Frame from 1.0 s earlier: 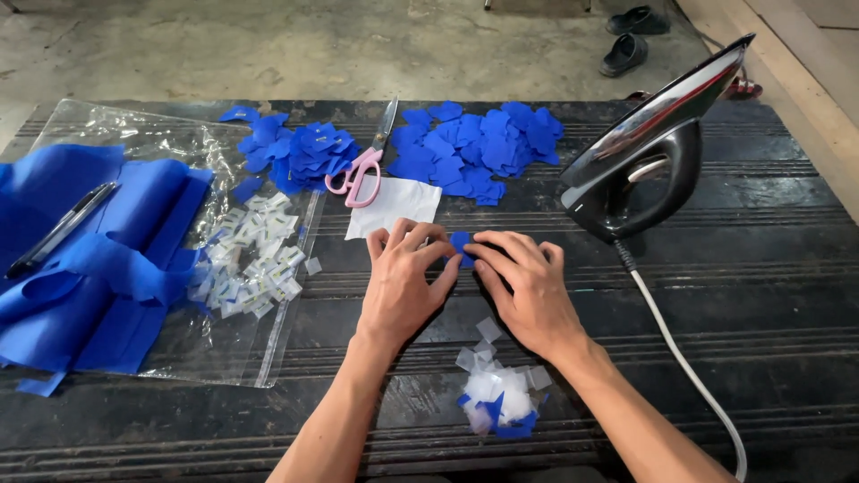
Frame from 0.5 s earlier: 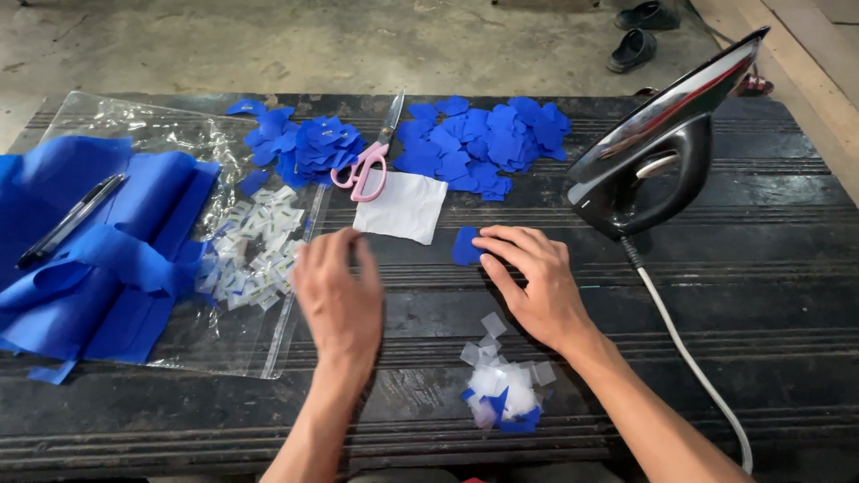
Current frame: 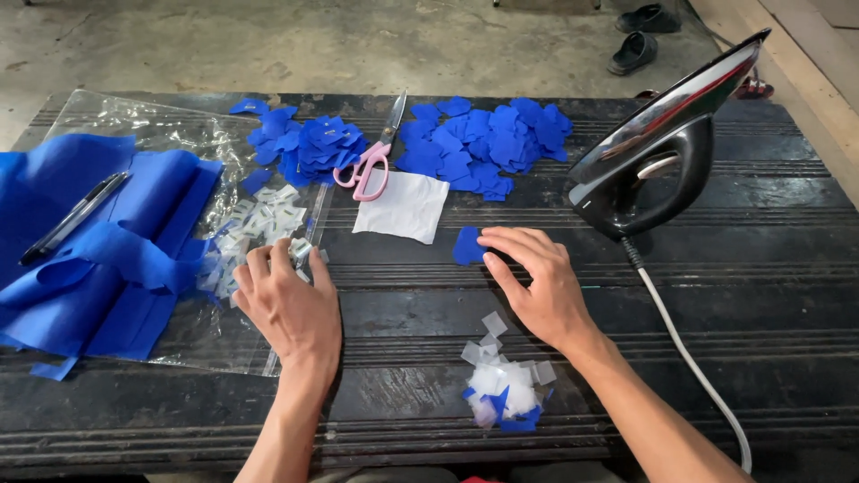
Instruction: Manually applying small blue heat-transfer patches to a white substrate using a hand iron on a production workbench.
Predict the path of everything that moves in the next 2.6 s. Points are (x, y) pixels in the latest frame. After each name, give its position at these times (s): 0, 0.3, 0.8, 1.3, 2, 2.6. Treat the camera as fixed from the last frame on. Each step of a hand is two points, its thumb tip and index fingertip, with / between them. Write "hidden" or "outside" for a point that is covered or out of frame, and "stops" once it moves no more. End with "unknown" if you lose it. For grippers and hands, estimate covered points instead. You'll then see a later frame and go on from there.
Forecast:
small translucent heat-transfer label: (322, 255) (322, 255) hidden hidden hidden (464, 239)
small whitish printed label: (301, 248) (308, 245) (325, 243) stops
left hand: (311, 255)/(289, 247) (314, 256)/(301, 247) (321, 253)/(313, 243) (319, 255)/(321, 249) (402, 244)/(407, 238) (462, 243)/(454, 251)

